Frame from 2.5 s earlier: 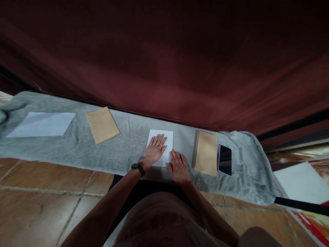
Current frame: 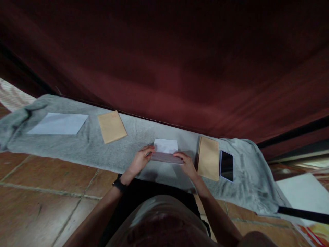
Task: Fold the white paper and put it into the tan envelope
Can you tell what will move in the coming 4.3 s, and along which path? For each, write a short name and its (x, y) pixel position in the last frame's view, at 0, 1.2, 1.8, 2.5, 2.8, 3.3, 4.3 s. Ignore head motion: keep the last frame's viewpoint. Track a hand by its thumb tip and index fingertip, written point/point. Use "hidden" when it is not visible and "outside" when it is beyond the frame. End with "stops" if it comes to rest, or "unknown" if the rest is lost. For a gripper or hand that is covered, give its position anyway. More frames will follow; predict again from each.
white folded paper sheet: (166, 151) (165, 159) stops
left hand: (152, 154)/(155, 154) (154, 178)/(162, 169) (155, 178)/(162, 169) (167, 167)/(166, 155) (161, 162)/(158, 149) (165, 164)/(168, 151) (151, 180)/(158, 171)
right hand: (176, 161)/(172, 157) (177, 167)/(172, 158) (162, 154)/(164, 145) (171, 154)/(174, 145) (171, 155)/(175, 145) (167, 168)/(166, 157) (175, 174)/(174, 164)

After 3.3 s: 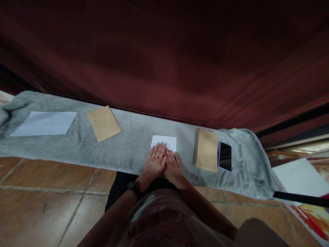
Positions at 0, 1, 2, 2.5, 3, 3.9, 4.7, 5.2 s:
white folded paper sheet: (163, 153) (163, 153) (162, 148) stops
left hand: (163, 158)/(165, 146) (150, 176)/(156, 166) (152, 153)/(152, 150) (153, 148)/(151, 141) (153, 147)/(152, 141) (163, 150)/(163, 142) (167, 160)/(167, 148) (167, 160)/(166, 147)
right hand: (165, 162)/(164, 152) (173, 168)/(172, 158) (176, 155)/(173, 158) (176, 149)/(175, 152) (176, 148)/(177, 151) (165, 153)/(165, 144) (172, 152)/(173, 142) (174, 151)/(175, 142)

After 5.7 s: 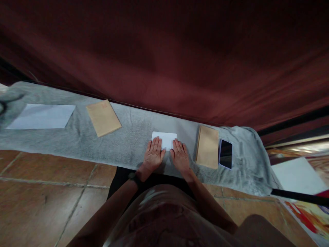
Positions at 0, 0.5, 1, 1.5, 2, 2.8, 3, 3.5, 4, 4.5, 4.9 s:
left hand: (163, 151)/(162, 139) (174, 146)/(171, 135) (163, 144)/(159, 134) (161, 144)/(157, 134) (159, 143)/(153, 133) (168, 148)/(165, 137) (163, 146)/(158, 136) (160, 145)/(155, 136) (173, 150)/(174, 141) (173, 145)/(172, 135) (166, 143)/(164, 134)
right hand: (172, 151)/(173, 142) (173, 151)/(173, 142) (170, 147)/(171, 139) (167, 144)/(169, 135) (172, 144)/(175, 136) (174, 144)/(176, 136) (174, 145)/(176, 136) (169, 152)/(169, 143) (171, 156)/(171, 147) (171, 155)/(172, 147) (172, 149)/(173, 141)

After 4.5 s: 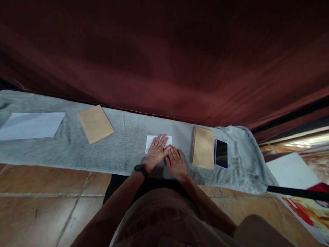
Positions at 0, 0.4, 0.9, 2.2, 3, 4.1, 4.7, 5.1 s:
left hand: (168, 148)/(167, 138) (162, 147)/(159, 137) (159, 146)/(154, 136) (164, 150)/(163, 139) (154, 147)/(153, 137) (151, 146)/(148, 136) (150, 146)/(147, 136) (169, 159)/(171, 149)
right hand: (167, 158)/(167, 150) (168, 153)/(168, 144) (168, 145)/(169, 138) (169, 146)/(170, 137) (157, 149)/(158, 141) (169, 154)/(171, 144) (171, 161)/(169, 152) (172, 160)/(170, 153)

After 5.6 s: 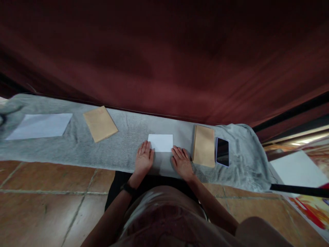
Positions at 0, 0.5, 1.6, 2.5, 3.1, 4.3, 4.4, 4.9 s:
left hand: (152, 151)/(150, 143) (153, 145)/(150, 143) (151, 148)/(150, 137) (161, 152)/(155, 141) (166, 152)/(169, 142) (159, 147)/(158, 137) stops
right hand: (173, 158)/(171, 150) (170, 157)/(170, 148) (168, 152)/(163, 148) (167, 150)/(169, 141) (170, 150)/(172, 141) (164, 148)/(164, 140) (161, 148)/(161, 141) (164, 147)/(165, 138)

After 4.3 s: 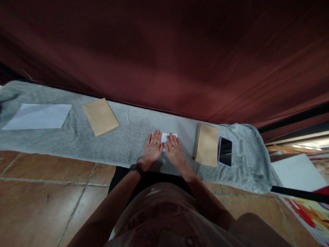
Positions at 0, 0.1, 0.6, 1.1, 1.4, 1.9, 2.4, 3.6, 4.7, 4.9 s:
left hand: (161, 144)/(161, 134) (160, 145)/(161, 134) (161, 144)/(159, 133) (157, 143)/(154, 133) (156, 143)/(153, 133) (171, 154)/(172, 144) (167, 146)/(169, 138) (174, 148)/(177, 141) (162, 142)/(159, 132) (158, 144)/(155, 133)
right hand: (166, 145)/(166, 137) (164, 145)/(163, 137) (166, 144)/(167, 135) (172, 143)/(175, 135) (174, 143)/(176, 135) (174, 144)/(176, 135) (169, 152)/(169, 144) (171, 160)/(168, 154) (171, 159)/(169, 151) (172, 158)/(170, 149)

